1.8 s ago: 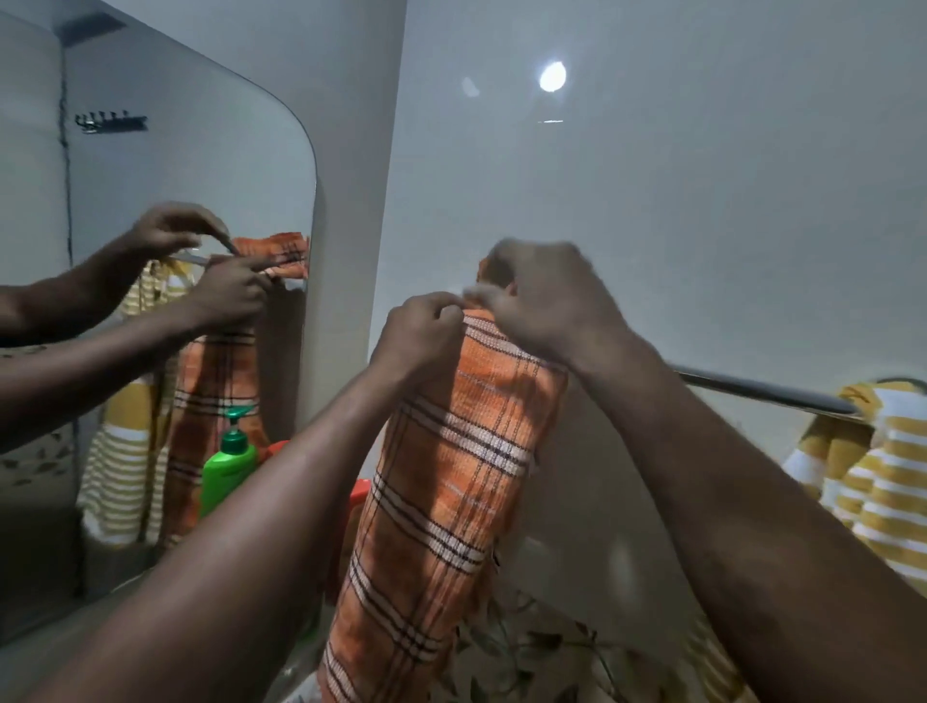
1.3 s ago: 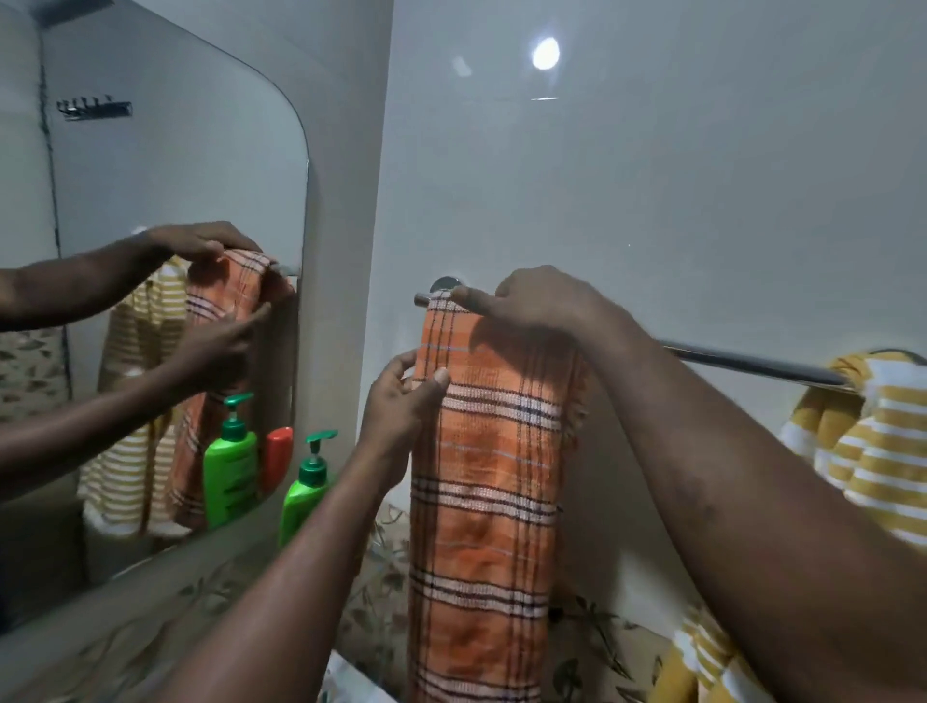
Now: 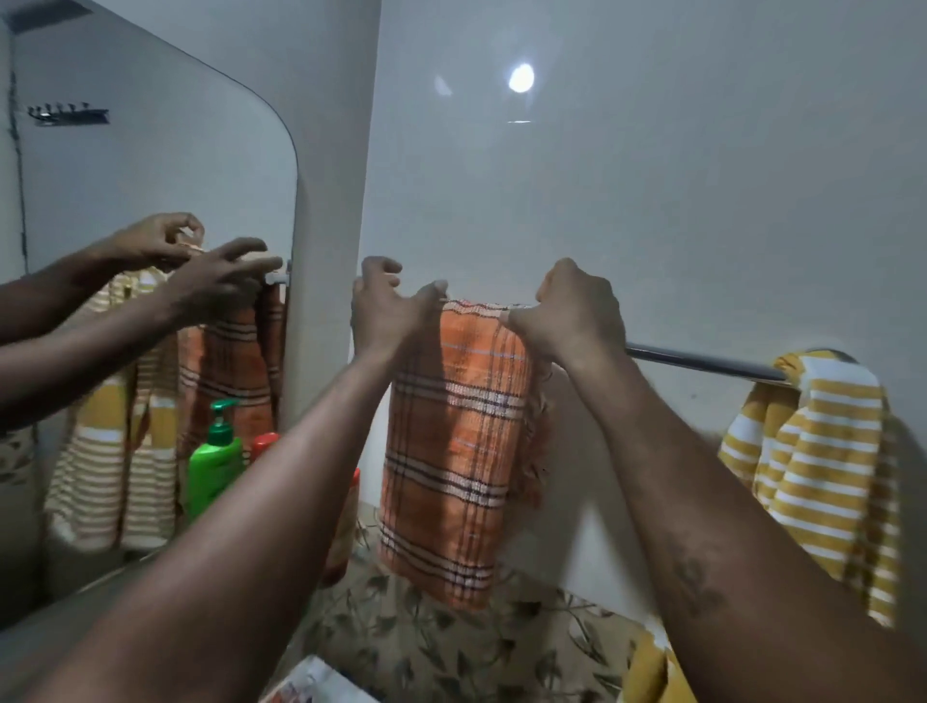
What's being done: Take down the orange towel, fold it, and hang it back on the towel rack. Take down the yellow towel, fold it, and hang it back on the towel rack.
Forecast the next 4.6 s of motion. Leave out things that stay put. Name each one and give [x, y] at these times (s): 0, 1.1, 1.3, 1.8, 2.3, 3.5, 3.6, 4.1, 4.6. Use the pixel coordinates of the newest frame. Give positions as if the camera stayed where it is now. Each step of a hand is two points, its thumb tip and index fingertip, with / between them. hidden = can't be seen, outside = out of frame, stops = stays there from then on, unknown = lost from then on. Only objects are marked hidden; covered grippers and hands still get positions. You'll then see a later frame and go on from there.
yellow and white striped towel: [818, 493] [818, 493] [818, 493] [818, 493] [818, 493] [818, 493] [818, 493] [818, 493] [762, 661]
left hand: [443, 280]/[402, 269] [427, 339]/[434, 340] [432, 314]/[439, 314] [430, 411]/[432, 413] [404, 494]/[409, 502] [397, 561]/[385, 532] [395, 558]/[372, 514] [579, 495]/[580, 490] [823, 496]/[776, 477]
right hand: [507, 313]/[547, 291] [480, 374]/[492, 397] [480, 358]/[495, 371] [465, 427]/[483, 427] [450, 540]/[476, 536] [460, 616]/[475, 594] [465, 610]/[489, 592] [631, 522]/[649, 517] [777, 543]/[815, 551]

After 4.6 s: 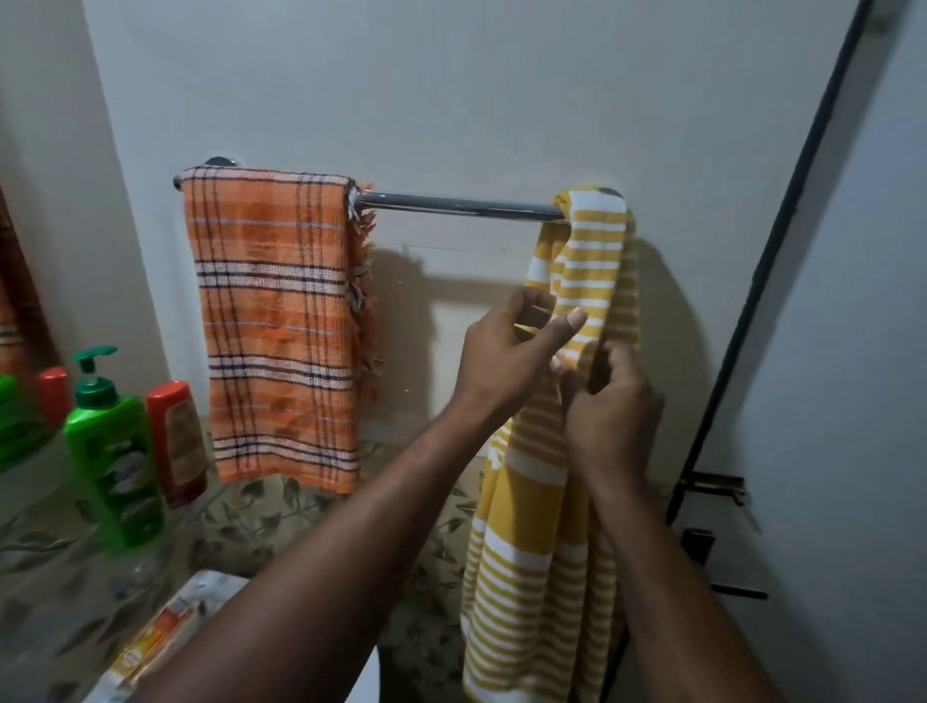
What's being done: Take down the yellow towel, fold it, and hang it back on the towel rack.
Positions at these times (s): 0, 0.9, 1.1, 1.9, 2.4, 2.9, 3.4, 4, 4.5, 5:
yellow and white striped towel: [543, 449] [566, 371] [564, 375] [512, 605] outside outside outside outside outside outside
left hand: [578, 310]/[554, 306] [482, 449]/[477, 413] [502, 441]/[471, 399] outside outside outside outside outside outside [499, 692]/outside
right hand: [558, 360]/[584, 360] [509, 369]/[516, 378] [486, 482]/[495, 497] outside outside [557, 701]/outside [522, 618]/[487, 629] outside [541, 702]/[538, 676] [520, 694]/[521, 698]

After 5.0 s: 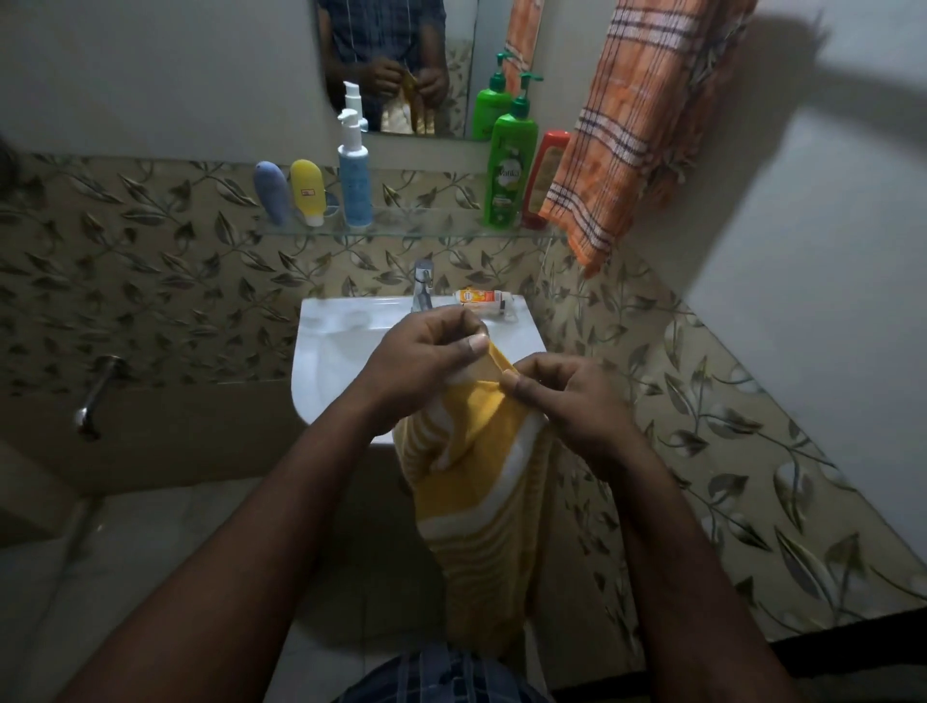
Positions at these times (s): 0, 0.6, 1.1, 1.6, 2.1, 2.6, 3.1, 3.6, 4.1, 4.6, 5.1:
yellow and white striped towel: [478, 500] [429, 449] [420, 418] [440, 464] [424, 483] [430, 479] [442, 476] [452, 494] [464, 504] [477, 484] [454, 508]
left hand: [485, 340]/[484, 353] [395, 302]/[391, 298] [447, 274]/[457, 272] [403, 308]/[441, 303] [461, 350]/[470, 309] [476, 361]/[471, 325] [464, 338]/[478, 341] [491, 345]/[478, 350] [485, 372]/[483, 387] [506, 413]/[507, 433] [502, 338]/[503, 347]
right hand: [503, 377]/[505, 387] [528, 338]/[534, 354] [517, 261]/[524, 227] [475, 301]/[476, 319] [461, 342]/[455, 332] [490, 358]/[503, 338] [566, 320]/[553, 321] [468, 362]/[491, 371] [551, 308]/[536, 345] [598, 284]/[596, 338] [468, 361]/[476, 366]

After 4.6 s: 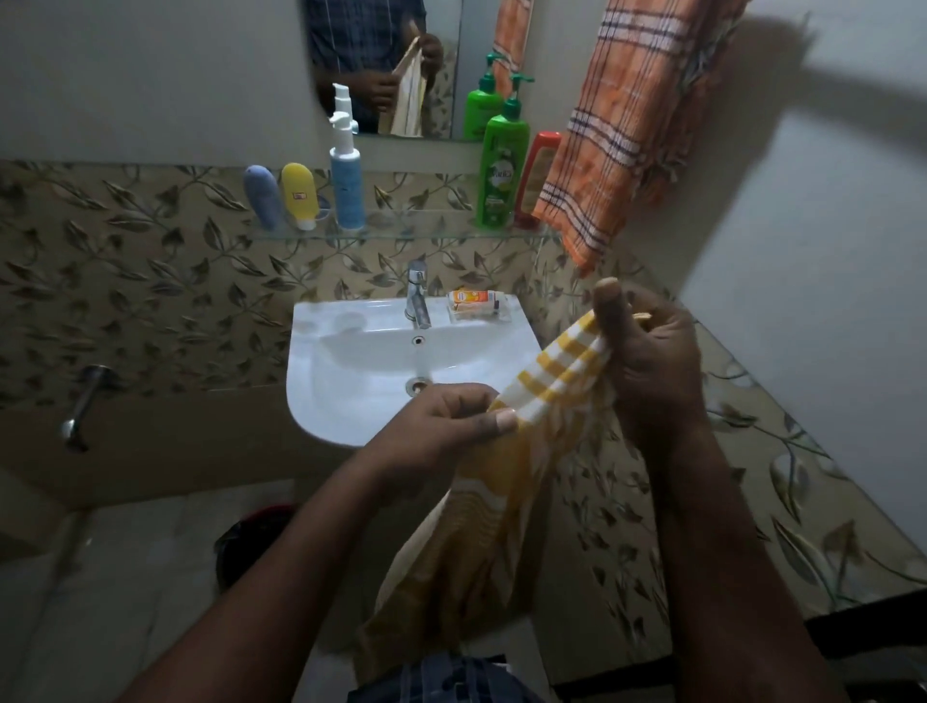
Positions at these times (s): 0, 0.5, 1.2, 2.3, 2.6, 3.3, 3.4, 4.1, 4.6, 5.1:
yellow and white striped towel: [485, 486] [463, 510] [472, 498] [485, 497] [476, 503] [467, 500] [458, 520] [469, 510] [465, 508] [485, 493]
left hand: [510, 414]/[512, 434] [506, 339]/[507, 348] [499, 359]/[502, 363] [495, 397]/[490, 413] [468, 371]/[474, 374] [455, 391]/[461, 398] [473, 398]/[476, 403] [467, 386]/[473, 394] [481, 398]/[481, 396] [466, 401]/[468, 409]
right hand: [601, 284]/[599, 338] [474, 364]/[479, 368] [522, 353]/[509, 357] [539, 345]/[536, 367] [541, 361]/[536, 363] [523, 384]/[542, 367] [470, 436]/[486, 385] [494, 402]/[502, 414] [487, 411]/[517, 402] [566, 363]/[562, 372]

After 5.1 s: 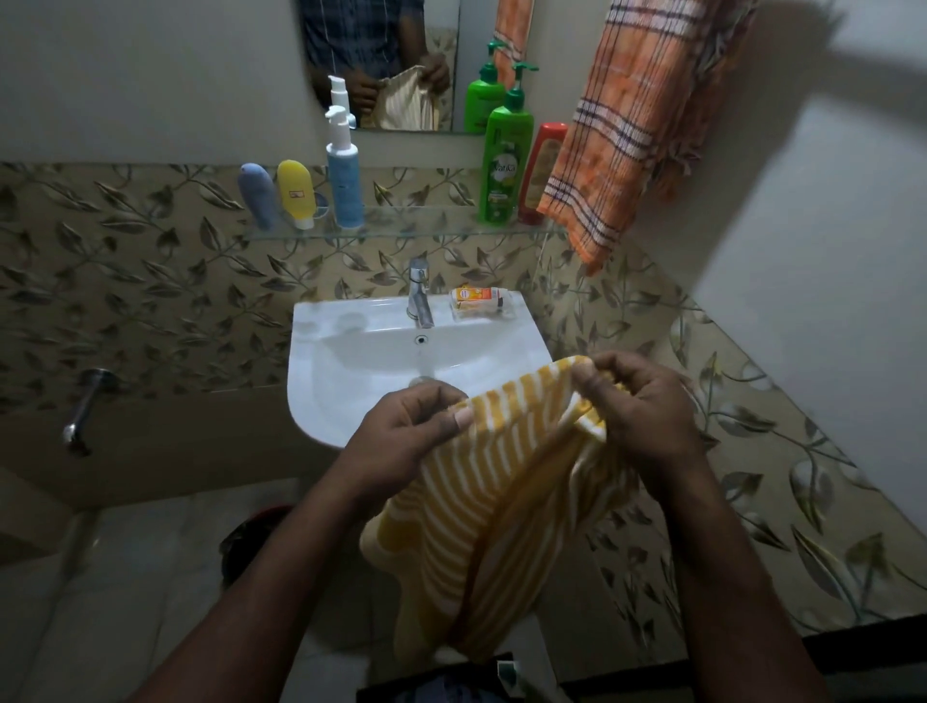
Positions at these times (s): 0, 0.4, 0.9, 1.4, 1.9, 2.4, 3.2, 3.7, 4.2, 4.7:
yellow and white striped towel: [492, 507] [467, 534] [456, 506] [471, 519] [457, 536] [468, 536] [463, 554] [459, 530] [502, 523] [476, 534]
left hand: [472, 411]/[473, 419] [487, 397]/[497, 404] [452, 395]/[449, 390] [458, 425]/[455, 429] [485, 423]/[471, 417] [458, 433]/[470, 429] [434, 402]/[462, 394] [484, 401]/[517, 396] [512, 401]/[514, 401] [499, 415]/[499, 417]
right hand: [576, 370]/[572, 378] [462, 429]/[484, 383] [532, 382]/[533, 375] [543, 380]/[539, 398] [481, 436]/[506, 455] [495, 453]/[488, 402] [442, 463]/[455, 465] [556, 333]/[540, 345] [546, 323]/[538, 345] [510, 400]/[511, 412]

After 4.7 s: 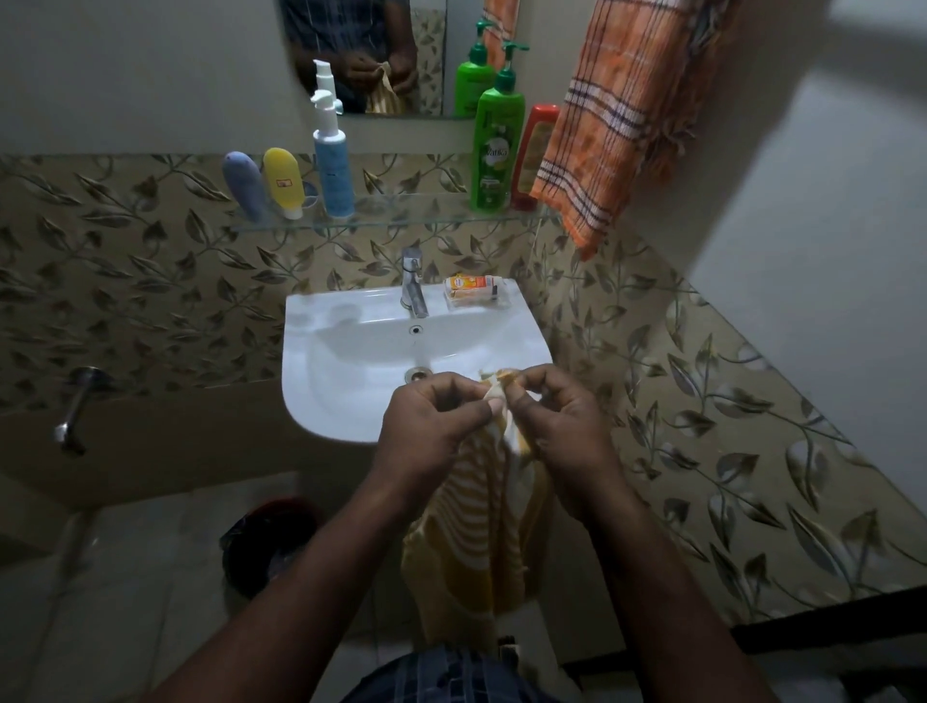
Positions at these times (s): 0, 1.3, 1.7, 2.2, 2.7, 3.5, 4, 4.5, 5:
yellow and white striped towel: [475, 522] [472, 534] [460, 538] [434, 523] [450, 531] [441, 529] [444, 530] [468, 538] [473, 538]
left hand: [495, 402]/[496, 404] [463, 409]/[465, 411] [471, 402]/[470, 407] [444, 391]/[438, 391] [456, 392]/[460, 391] [461, 398]/[468, 393] [479, 412]/[467, 403] [486, 412]/[477, 397] [482, 402]/[467, 424]
right hand: [506, 387]/[507, 399] [484, 393]/[494, 407] [482, 392]/[495, 402] [436, 410]/[430, 409] [474, 384]/[481, 386] [476, 396]/[483, 397] [486, 382]/[489, 387] [491, 378]/[497, 385] [506, 379]/[513, 386]

